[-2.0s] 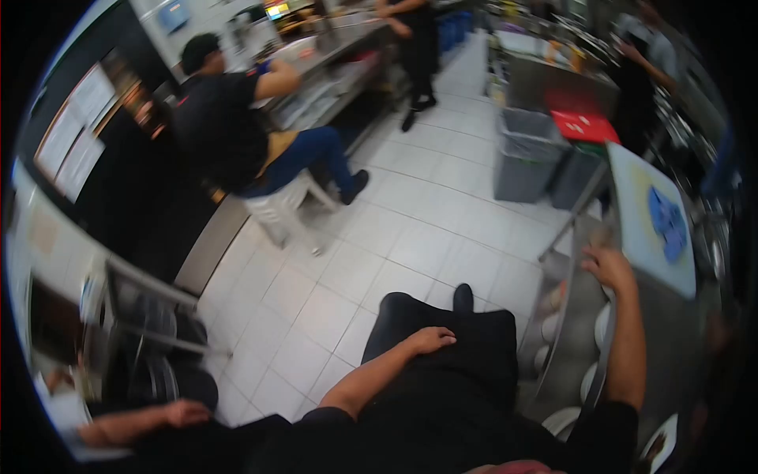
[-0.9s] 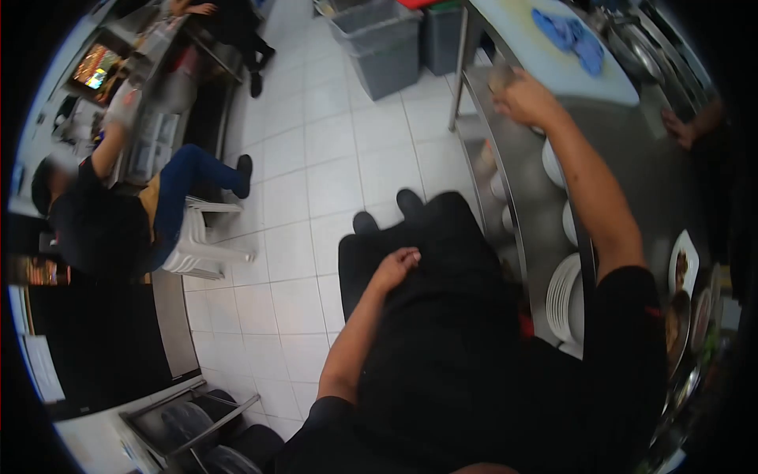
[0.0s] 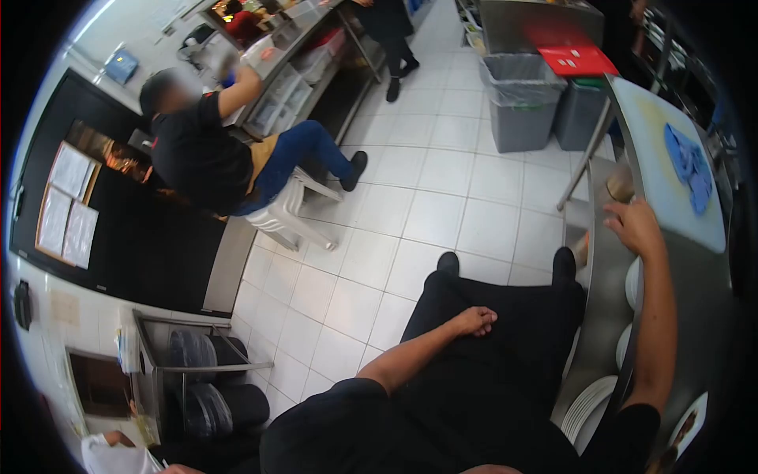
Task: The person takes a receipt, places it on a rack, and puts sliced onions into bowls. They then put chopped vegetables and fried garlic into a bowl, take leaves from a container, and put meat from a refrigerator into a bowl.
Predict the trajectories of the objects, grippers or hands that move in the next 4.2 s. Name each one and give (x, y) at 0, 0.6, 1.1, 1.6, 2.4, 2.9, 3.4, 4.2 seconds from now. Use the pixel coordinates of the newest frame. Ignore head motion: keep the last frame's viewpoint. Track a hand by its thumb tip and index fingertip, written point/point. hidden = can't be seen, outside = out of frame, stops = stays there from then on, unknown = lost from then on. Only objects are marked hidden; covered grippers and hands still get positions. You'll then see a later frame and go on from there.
right hand: (612, 224)/(611, 210) (612, 227)/(611, 210) (608, 229)/(610, 214) (641, 183)/(651, 146) (646, 201)/(655, 167) (649, 189)/(660, 152) (644, 202)/(655, 165) (643, 206)/(655, 167)

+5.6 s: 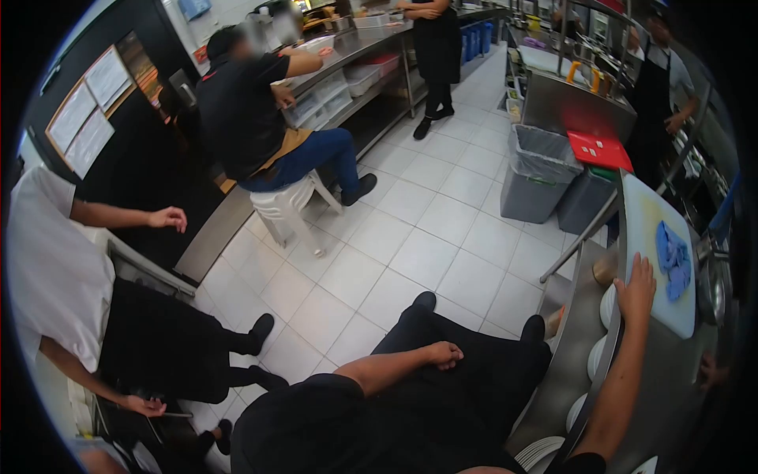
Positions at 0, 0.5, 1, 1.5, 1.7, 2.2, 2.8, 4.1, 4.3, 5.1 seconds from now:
right hand: (622, 285)/(641, 253) (622, 286)/(640, 253) (622, 286)/(640, 253) (622, 287)/(640, 254) (621, 284)/(636, 251) (583, 307)/(591, 285) (611, 280)/(620, 253) (613, 290)/(624, 265) (613, 288)/(624, 266) (611, 280)/(620, 262)

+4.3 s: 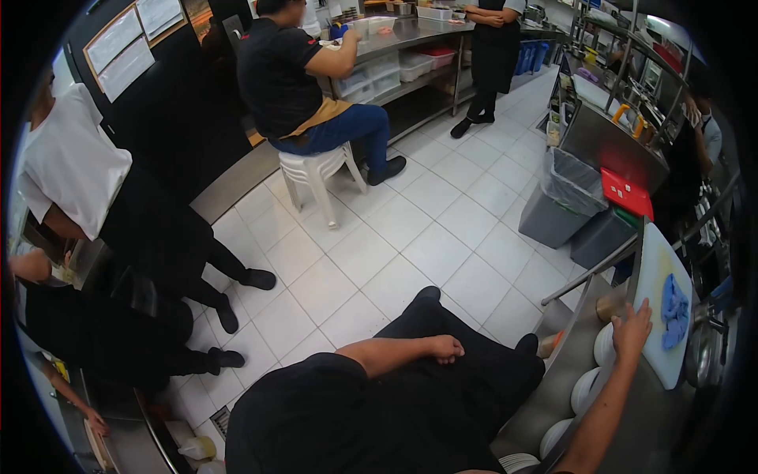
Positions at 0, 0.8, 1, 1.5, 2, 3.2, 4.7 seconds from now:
right hand: (617, 322)/(631, 304) (617, 314)/(629, 300) (621, 313)/(636, 297) (664, 336)/(670, 338) (662, 345)/(680, 340) (631, 388)/(652, 349) (635, 434)/(666, 419)

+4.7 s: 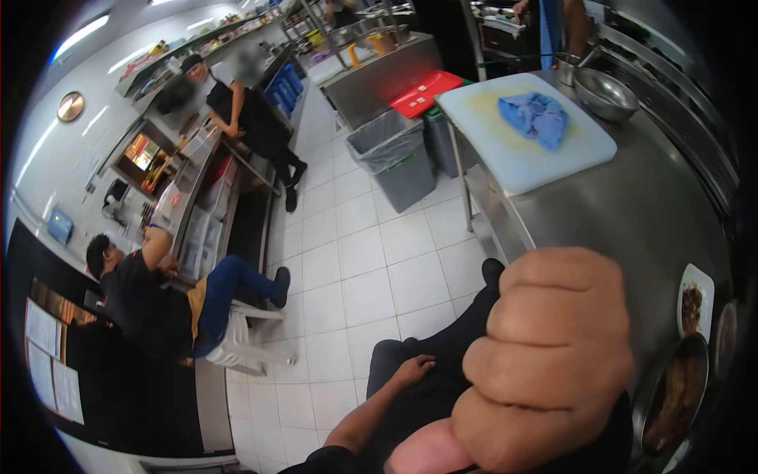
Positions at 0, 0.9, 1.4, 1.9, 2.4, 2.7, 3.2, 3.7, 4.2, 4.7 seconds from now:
right hand: (428, 433)/(453, 399) (436, 427)/(473, 409) (398, 418)/(452, 397) (403, 426)/(442, 407) (394, 430)/(451, 408) (394, 429)/(460, 409) (395, 412)/(420, 409) (395, 429)/(413, 410) (366, 416)/(405, 364) (408, 387)/(383, 397)

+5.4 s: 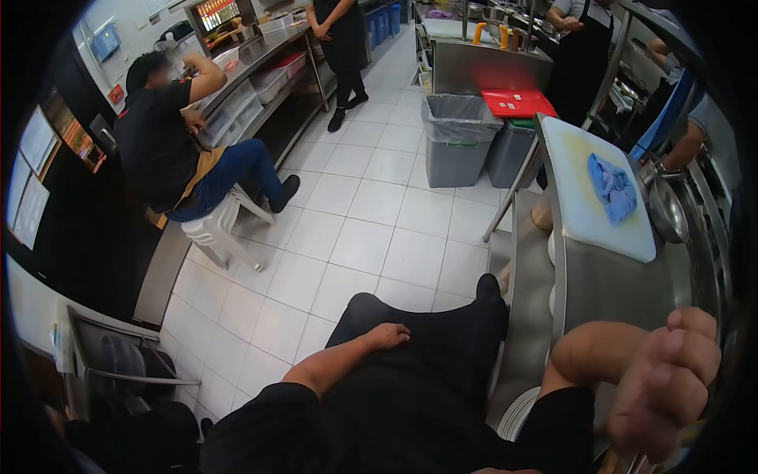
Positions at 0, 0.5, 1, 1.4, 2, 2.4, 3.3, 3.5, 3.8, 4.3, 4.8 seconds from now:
right hand: (633, 432)/(637, 416) (672, 413)/(667, 428) (668, 416)/(673, 406) (650, 423)/(664, 409) (687, 382)/(685, 405) (654, 422)/(666, 394) (679, 399)/(685, 380) (665, 412)/(678, 381) (658, 399)/(682, 385) (668, 409)/(691, 360) (656, 405)/(673, 374)

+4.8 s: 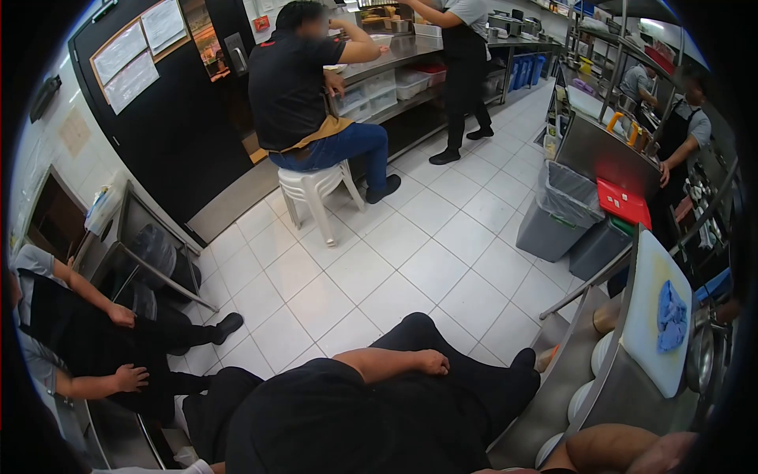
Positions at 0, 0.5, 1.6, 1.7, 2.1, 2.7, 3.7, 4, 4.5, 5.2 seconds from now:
white paper receipt: hidden hidden hidden hidden hidden (556, 50) (556, 50) (556, 50) (556, 50) (653, 31)
left hand: (445, 374)/(446, 369) (445, 373)/(446, 370) (445, 374)/(446, 370) (445, 374)/(446, 369) (446, 374)/(448, 369) (448, 372)/(448, 367) (445, 372)/(446, 367) (450, 370)/(450, 366) (451, 372)/(450, 369) (407, 303)/(403, 311)

